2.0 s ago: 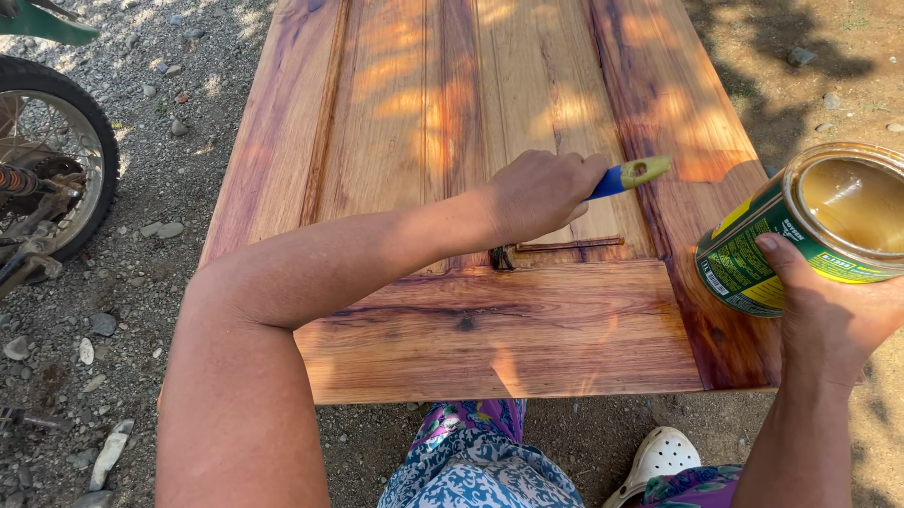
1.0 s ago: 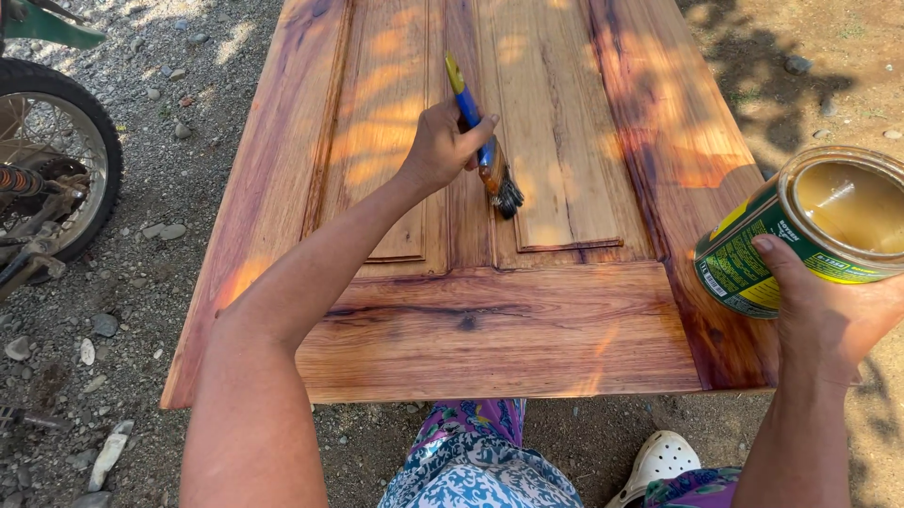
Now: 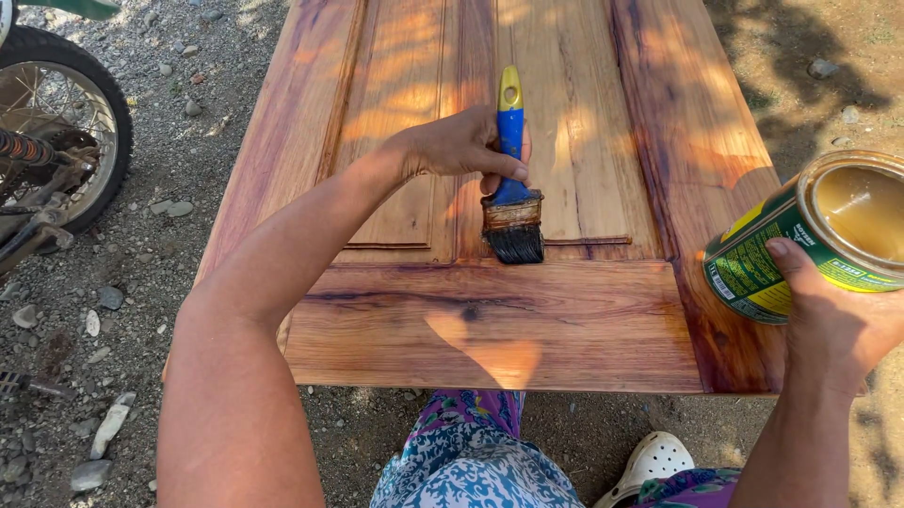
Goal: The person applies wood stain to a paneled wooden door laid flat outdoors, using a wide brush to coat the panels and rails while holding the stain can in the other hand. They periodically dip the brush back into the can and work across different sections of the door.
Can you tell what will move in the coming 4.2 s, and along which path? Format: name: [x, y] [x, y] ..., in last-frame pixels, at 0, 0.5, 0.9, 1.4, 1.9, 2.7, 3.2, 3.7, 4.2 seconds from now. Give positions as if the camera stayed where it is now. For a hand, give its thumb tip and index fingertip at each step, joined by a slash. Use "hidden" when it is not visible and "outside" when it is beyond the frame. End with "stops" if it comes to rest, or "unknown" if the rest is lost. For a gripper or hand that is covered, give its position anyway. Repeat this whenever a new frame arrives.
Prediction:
wide paintbrush with blue and yellow handle: [511, 175] [584, 195] [588, 187] [587, 197] [593, 179] [588, 182] [544, 148] [612, 203] [553, 192]
left hand: [530, 172]/[520, 169] [596, 215]/[591, 202] [602, 197]/[594, 192] [595, 205]/[582, 203] [614, 196]/[590, 185] [602, 182]/[595, 180] [560, 133]/[555, 135] [637, 208]/[625, 197] [566, 203]/[558, 193]
right hand: [770, 243]/[844, 219] [774, 240]/[831, 218] [772, 239]/[846, 218] [761, 243]/[870, 213] [764, 249]/[893, 216] [763, 248]/[882, 211] [765, 247]/[875, 215] [770, 247]/[878, 215] [772, 246]/[853, 214]

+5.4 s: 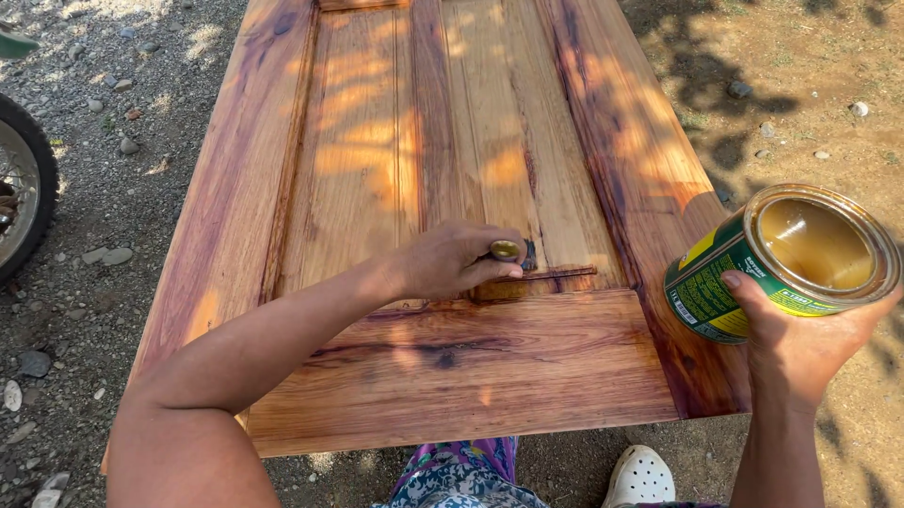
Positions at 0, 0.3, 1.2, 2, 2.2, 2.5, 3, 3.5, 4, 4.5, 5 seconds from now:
wide paintbrush with blue and yellow handle: [514, 253] [500, 168] [535, 175] [581, 205] [565, 142] [580, 193] [562, 132] [573, 230] [601, 164] [604, 219] [533, 217]
left hand: [518, 270]/[514, 259] [511, 155]/[508, 155] [552, 166]/[545, 163] [601, 203]/[583, 205] [577, 126]/[564, 122] [606, 202]/[609, 188] [579, 121]/[564, 118] [589, 239]/[577, 234] [624, 170]/[618, 159] [628, 227]/[599, 223] [550, 229]/[525, 214]
right hand: [733, 277]/[858, 249] [738, 273]/[856, 243] [723, 278]/[858, 252] [714, 275]/[856, 253] [718, 276]/[864, 250] [721, 275]/[859, 251] [721, 272]/[856, 246] [714, 278]/[854, 254] [713, 276]/[850, 251] [714, 273]/[856, 245] [730, 272]/[856, 248]

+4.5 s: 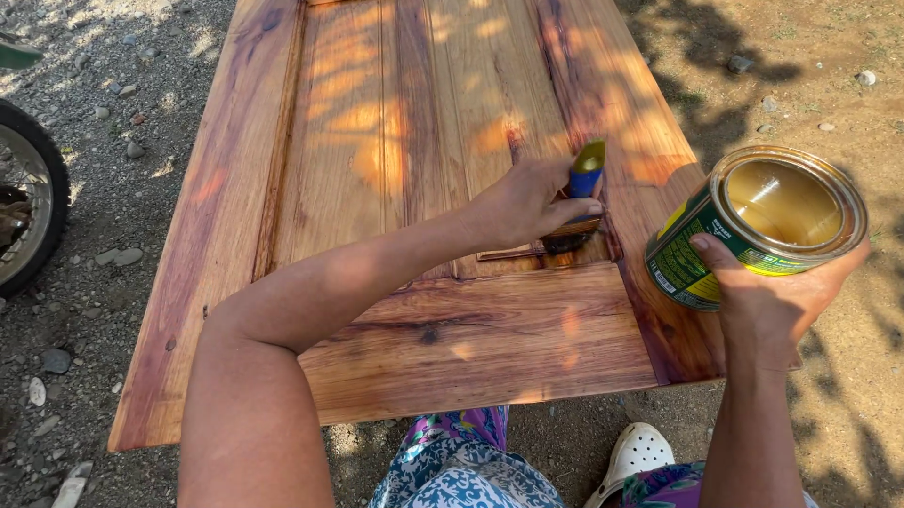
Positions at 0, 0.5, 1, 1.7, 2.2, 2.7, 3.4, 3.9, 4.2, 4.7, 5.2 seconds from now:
wide paintbrush with blue and yellow handle: [578, 200] [508, 203] [511, 189] [478, 196] [487, 192] [498, 251] [480, 155] [461, 46] [516, 149] [501, 99] [525, 191]
open green and yellow can of wood stain: [756, 227] [756, 233] [761, 240] [764, 237] [762, 237] [763, 245] [762, 239] [761, 238] [762, 238] [771, 239] [770, 240]
left hand: [600, 206]/[574, 205] [525, 213]/[500, 201] [530, 192]/[510, 175] [495, 195]/[489, 193] [499, 190]/[494, 190] [502, 263]/[498, 248] [497, 155]/[486, 153] [476, 37]/[459, 33] [520, 160]/[516, 146] [506, 92]/[509, 85] [539, 189]/[532, 176]
right hand: [688, 247]/[824, 209] [703, 245]/[823, 212] [702, 249]/[821, 216] [707, 260]/[830, 223] [702, 251]/[838, 219] [711, 259]/[817, 227] [704, 253]/[825, 222] [705, 254]/[826, 227] [702, 257]/[831, 227] [714, 254]/[832, 221] [729, 250]/[783, 226]

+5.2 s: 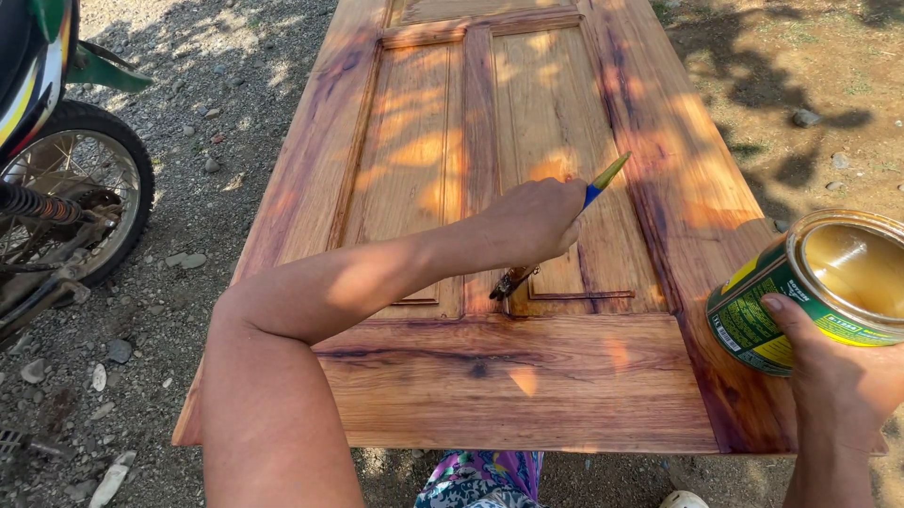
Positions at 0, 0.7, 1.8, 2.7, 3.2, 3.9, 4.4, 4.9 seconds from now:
wide paintbrush with blue and yellow handle: [555, 230] [398, 189] [435, 173] [429, 136] [408, 198] [438, 191] [425, 208] [422, 255]
open green and yellow can of wood stain: [816, 294] [791, 312] [779, 308] [784, 300] [787, 308] [791, 306] [812, 307] [808, 309]
left hand: [569, 229]/[562, 216] [403, 171]/[393, 178] [442, 156]/[424, 156] [439, 125]/[432, 131] [416, 187]/[407, 194] [445, 174]/[434, 184] [430, 191]/[419, 196] [431, 238]/[421, 240]
right hand: [770, 301]/[831, 280] [788, 311]/[779, 290] [781, 307]/[778, 304] [768, 310]/[780, 297] [785, 307]/[778, 303] [779, 313]/[783, 306] [768, 310]/[821, 288] [760, 313]/[823, 301]

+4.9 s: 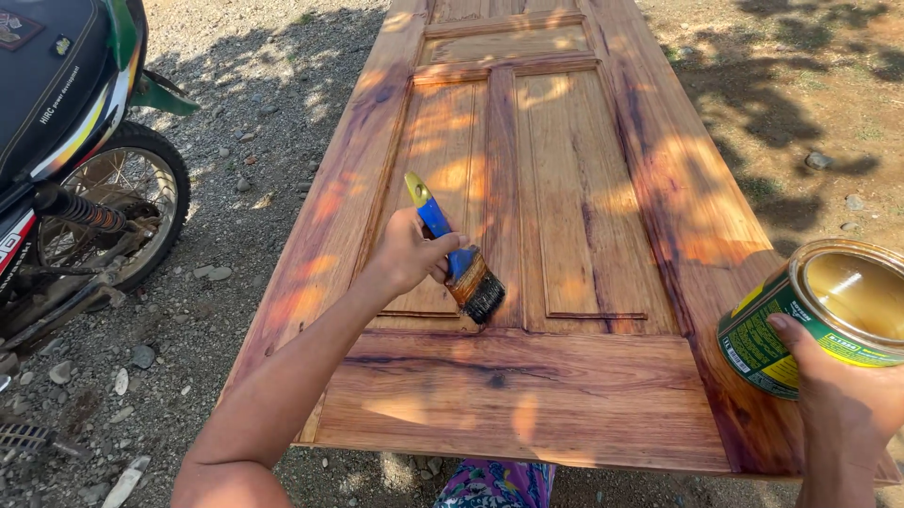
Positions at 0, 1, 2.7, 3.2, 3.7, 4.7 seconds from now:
wide paintbrush with blue and yellow handle: [453, 254] [412, 264] [554, 121] [411, 163] outside hidden
open green and yellow can of wood stain: [821, 320] [824, 314] [823, 291] outside hidden hidden
left hand: [463, 238]/[453, 240] [375, 249]/[384, 256] [552, 102]/[552, 105] [405, 136]/[413, 153] outside unknown
right hand: [774, 323]/[834, 313] [774, 317]/[843, 295] [775, 315]/[880, 269] unknown

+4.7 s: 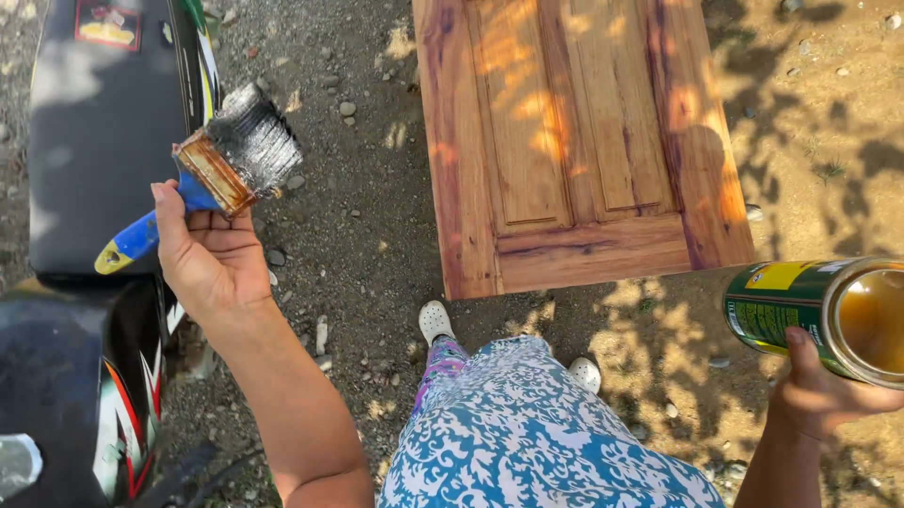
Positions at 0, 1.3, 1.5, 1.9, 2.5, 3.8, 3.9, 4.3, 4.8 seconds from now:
wide paintbrush with blue and yellow handle: [198, 188] [115, 37] outside outside outside outside outside outside outside
open green and yellow can of wood stain: [823, 317] [584, 131] [511, 84] outside outside outside outside outside outside
left hand: [152, 196]/[171, 186] [88, 25]/[103, 27] outside outside outside outside outside outside outside
right hand: [798, 339]/[898, 347] [576, 137]/[605, 133] [505, 88]/[523, 82] [420, 9]/outside outside outside outside outside outside

